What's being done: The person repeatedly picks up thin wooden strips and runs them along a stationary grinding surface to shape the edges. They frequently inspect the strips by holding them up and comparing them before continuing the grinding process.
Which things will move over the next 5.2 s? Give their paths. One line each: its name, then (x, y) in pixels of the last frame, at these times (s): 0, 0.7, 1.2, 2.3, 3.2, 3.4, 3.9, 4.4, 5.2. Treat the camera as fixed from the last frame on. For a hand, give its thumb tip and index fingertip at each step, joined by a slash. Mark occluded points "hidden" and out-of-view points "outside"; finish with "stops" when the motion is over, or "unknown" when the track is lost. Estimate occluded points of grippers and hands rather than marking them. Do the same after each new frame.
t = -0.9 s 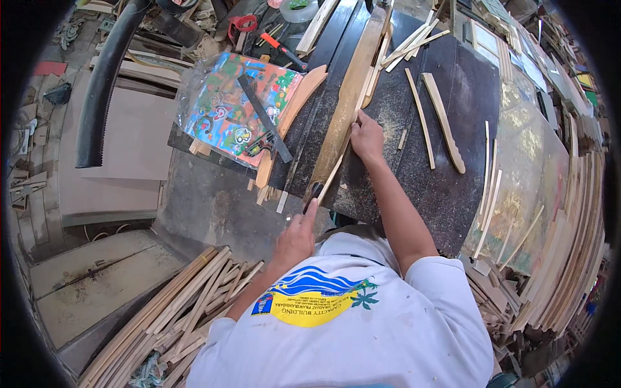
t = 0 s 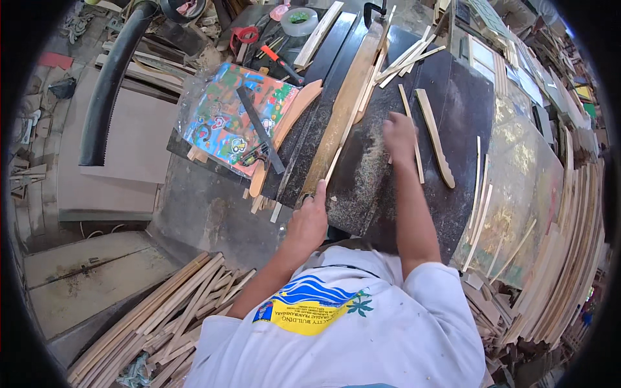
flat wooden strip with notched tip: (341, 145) (342, 141) (346, 126) (358, 94) (423, 119) (417, 143) (400, 173) (372, 189) (405, 232)
curved wooden push stick: (434, 136) (376, 129) (379, 120) (393, 72) (426, 118) stops
pale thin wooden strip: (479, 228) (479, 228) (479, 228) (479, 228) (479, 228) (479, 228) (491, 210) (488, 225) (488, 225)
thin wooden stick: (477, 180) (477, 180) (477, 180) (477, 180) (477, 180) (477, 180) (477, 180) (477, 178) (469, 191)
thin wooden stick: (483, 197) (483, 197) (483, 197) (483, 197) (483, 197) (483, 197) (483, 197) (479, 186) (481, 216)
thin yellowish wooden stick: (515, 251) (515, 251) (515, 251) (515, 251) (515, 251) (515, 251) (515, 251) (515, 251) (516, 238)
left hand: (318, 212)/(317, 183) (318, 208)/(318, 178) (327, 176)/(328, 150) (345, 127)/(344, 107) (398, 142)/(406, 117) (389, 166)/(400, 141) (369, 198)/(381, 173) (340, 217)/(351, 192) (376, 261)/(386, 237)
right hand: (385, 123)/(390, 115) (389, 161)/(391, 150) (392, 149)/(391, 139) (400, 88)/(400, 88) (477, 227)/(479, 226) (469, 250)/(473, 253) (472, 223)/(476, 224) (463, 210)/(466, 211) (494, 257)/(496, 258)

